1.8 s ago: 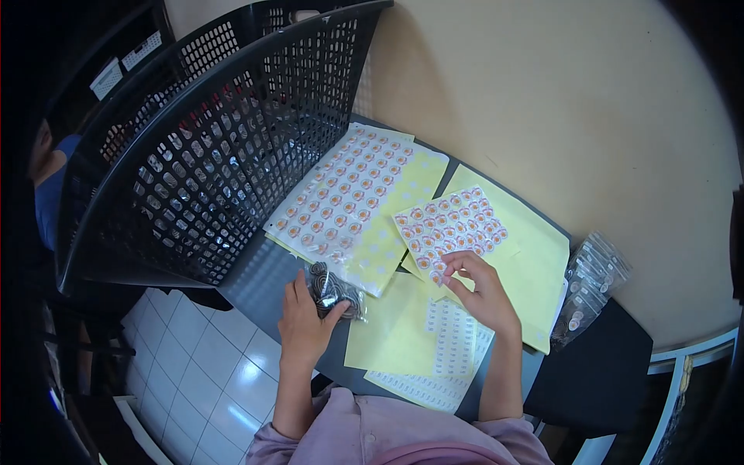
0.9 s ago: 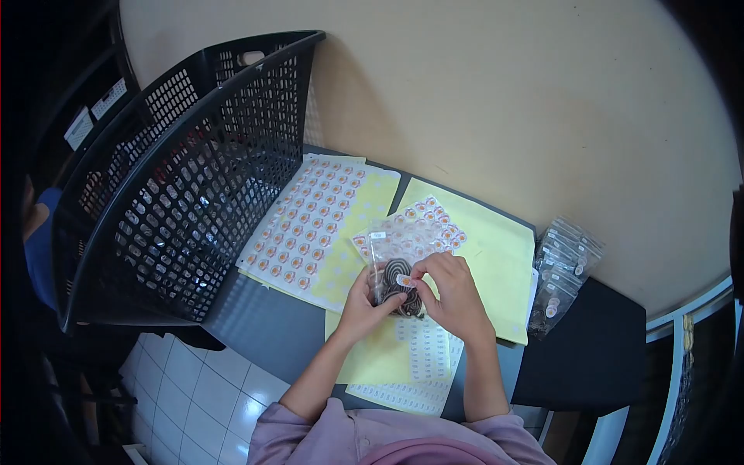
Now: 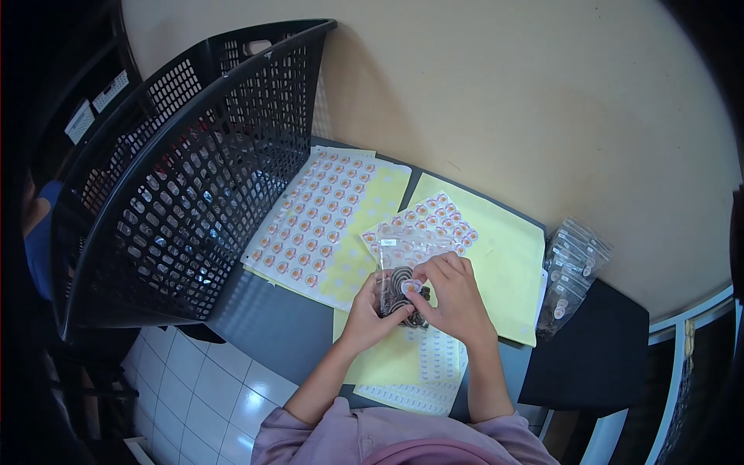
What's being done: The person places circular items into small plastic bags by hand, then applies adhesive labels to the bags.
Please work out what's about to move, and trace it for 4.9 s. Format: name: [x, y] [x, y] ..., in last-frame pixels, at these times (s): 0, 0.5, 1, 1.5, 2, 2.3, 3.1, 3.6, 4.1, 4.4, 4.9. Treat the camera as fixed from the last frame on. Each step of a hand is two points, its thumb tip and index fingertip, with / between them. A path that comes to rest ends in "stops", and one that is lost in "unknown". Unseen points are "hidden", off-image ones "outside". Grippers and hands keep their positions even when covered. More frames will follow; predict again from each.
clear zip bag of spiral snacks: [403, 282] [397, 276] [390, 273] [384, 273] [513, 332] [621, 307] [582, 277] stops
round orange logo sticker: [410, 287] [401, 281] [394, 273] [387, 278] [514, 341] [619, 314] [581, 279] stops
left hand: [412, 308]/[397, 273] [405, 303]/[392, 268] [397, 298]/[381, 263] [381, 284]/[372, 262] [511, 352]/[494, 311] [538, 418]/[544, 378] [525, 423]/[535, 388] stops
right hand: [415, 291]/[421, 280] [407, 293]/[406, 276] [397, 289]/[392, 257] [398, 294]/[395, 261] [520, 353]/[530, 319] [614, 321]/[621, 310] [580, 286]/[585, 279] [582, 288]/[589, 281] [593, 279]/[594, 276] [593, 275]/[594, 273] [594, 282]/[599, 279]

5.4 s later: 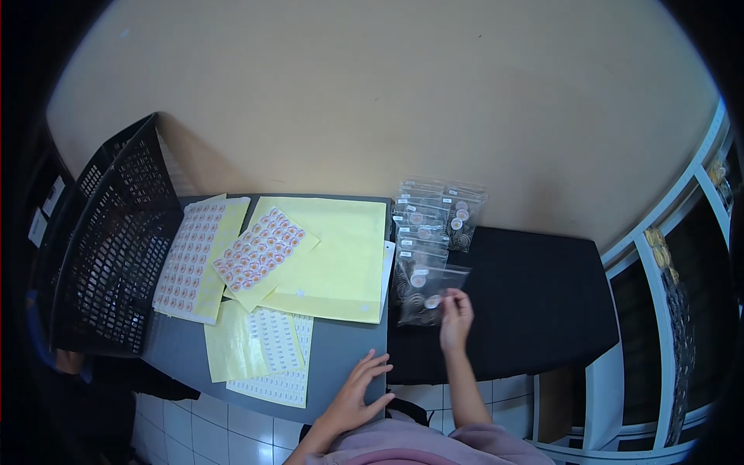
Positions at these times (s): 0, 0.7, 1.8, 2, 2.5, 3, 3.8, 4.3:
clear zip bag of spiral snacks: [431, 298] [420, 300] [416, 297] stops
round orange logo sticker: [432, 302] [421, 302] [414, 301] stops
stack of labeled snack bags: [420, 257] [421, 264] [416, 285] [416, 284] [416, 284] [418, 279] stops
left hand: [393, 398]/[391, 367] [411, 295]/[387, 252] [409, 275]/[404, 265] [406, 270]/[404, 262] [409, 270]/[403, 261] [408, 269]/[406, 257] [412, 270]/[413, 247] [412, 270]/[414, 248]
right hand: [452, 296]/[452, 290] [429, 293]/[439, 283] [436, 253]/[441, 246] [436, 258]/[437, 250] [433, 239]/[437, 234] [438, 251]/[430, 247] [436, 220]/[441, 211] [437, 225]/[438, 222]

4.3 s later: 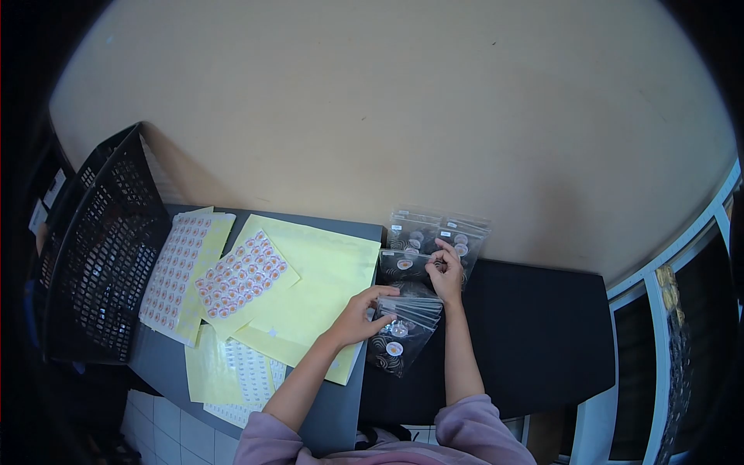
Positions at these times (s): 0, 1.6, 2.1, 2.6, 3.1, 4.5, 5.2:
clear zip bag of spiral snacks: [396, 345] hidden [400, 331] [402, 327] [407, 326] hidden hidden
round orange logo sticker: [394, 349] hidden hidden [401, 330] [405, 328] hidden hidden
stack of labeled snack bags: [406, 317] [407, 316] [407, 304] [413, 292] [414, 291] [242, 326] [242, 326]
right hand: [430, 264]/[432, 261] [426, 253]/[432, 241] [438, 246]/[453, 232] [401, 340]/[438, 302] [396, 349]/[427, 322] [56, 280]/[42, 272] [86, 295]/[88, 294]

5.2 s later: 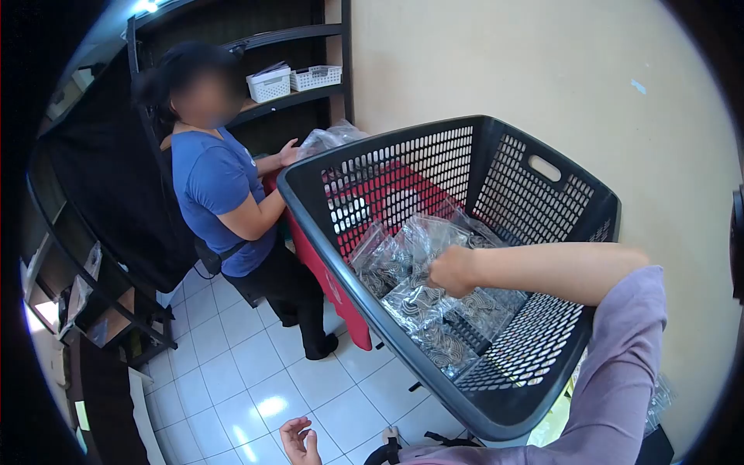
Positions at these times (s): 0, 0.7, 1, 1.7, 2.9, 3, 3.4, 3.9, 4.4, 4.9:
clear zip bag of spiral snacks: hidden hidden [458, 257] [636, 399] [590, 409] [590, 407] [592, 405] [593, 400] [587, 401] [540, 394]
left hand: [310, 432]/[297, 419] [300, 423]/[289, 411] [316, 430]/[306, 416] [573, 441]/[578, 415] [623, 403]/[624, 396] [624, 399]/[626, 390] [624, 401]/[627, 379] [620, 394]/[617, 365] [618, 390]/[609, 359] [572, 383]/[568, 360]
right hand: [456, 291]/[445, 285] [483, 312]/[481, 308] [502, 241]/[496, 240] [673, 383]/[671, 379] [634, 398]/[634, 393] [631, 398]/[631, 394] [625, 402]/[628, 398] [630, 396]/[632, 393] [639, 391]/[631, 389] [628, 395]/[630, 387]

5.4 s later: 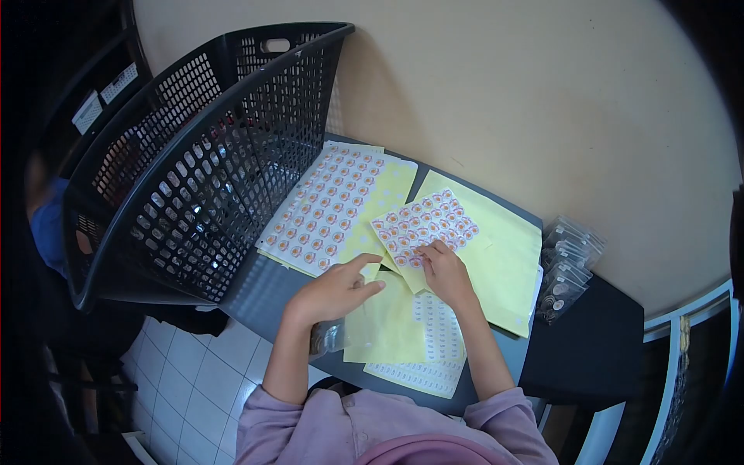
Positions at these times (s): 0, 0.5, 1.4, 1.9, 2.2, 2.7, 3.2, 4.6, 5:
clear zip bag of spiral snacks: [334, 335] [334, 335] [334, 335] [334, 335] [388, 272] [379, 269] [362, 269] [373, 272] [401, 278]
round orange logo sticker: hidden [413, 258] [414, 261] [424, 256] [422, 255] [386, 267] [365, 269] [380, 272] [413, 276]
left hand: [377, 283]/[376, 258] [399, 273]/[404, 246] [405, 283]/[407, 258] [407, 278]/[406, 256] [405, 228]/[400, 218] [375, 287]/[366, 242] [367, 291]/[357, 258] [382, 302]/[371, 268] [405, 307]/[395, 268]
right hand: [426, 262]/[420, 253] [423, 263]/[420, 254] [424, 270]/[423, 270] [433, 263]/[432, 257] [420, 276]/[447, 214] [399, 272]/[452, 218] [385, 265]/[388, 259] [380, 278]/[391, 246] [402, 311]/[412, 268]

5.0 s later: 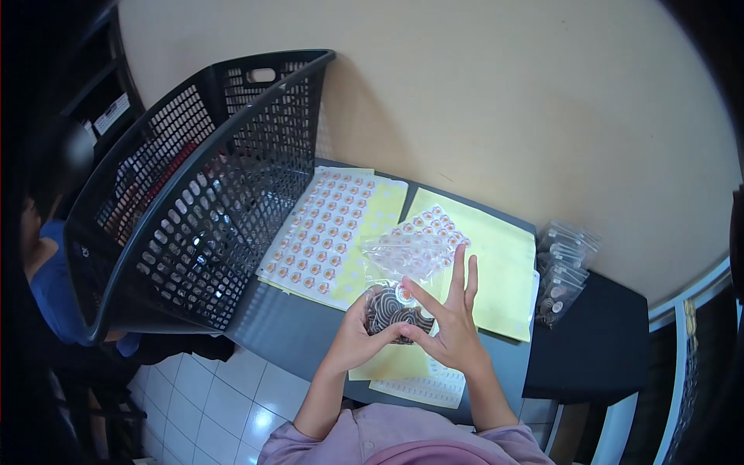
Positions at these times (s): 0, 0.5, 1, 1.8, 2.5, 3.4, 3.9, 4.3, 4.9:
clear zip bag of spiral snacks: [396, 296] [434, 309] [376, 275] [393, 284] [397, 285] [427, 310] [429, 308] [435, 307] [442, 308]
round orange logo sticker: [407, 294] [443, 307] [378, 271] [394, 281] [397, 282] [426, 303] [447, 319] [448, 322] [455, 320]
small white label: hidden hidden hidden hidden [422, 330] [423, 300] [416, 300] [418, 302] [422, 304]
left hand: [403, 323]/[390, 288] [437, 335]/[433, 296] [377, 287]/[377, 270] [389, 292]/[391, 282] [394, 293]/[395, 281] [435, 340]/[423, 286] [434, 349]/[414, 289] [437, 348]/[419, 288] [442, 349]/[426, 289]
right hand: [399, 328]/[406, 286] [434, 331]/[450, 291] [463, 352]/[479, 331] [418, 339]/[435, 325] [424, 336]/[428, 330] [433, 300]/[435, 298] [423, 302]/[429, 299] [426, 304]/[431, 300] [428, 304]/[468, 285]

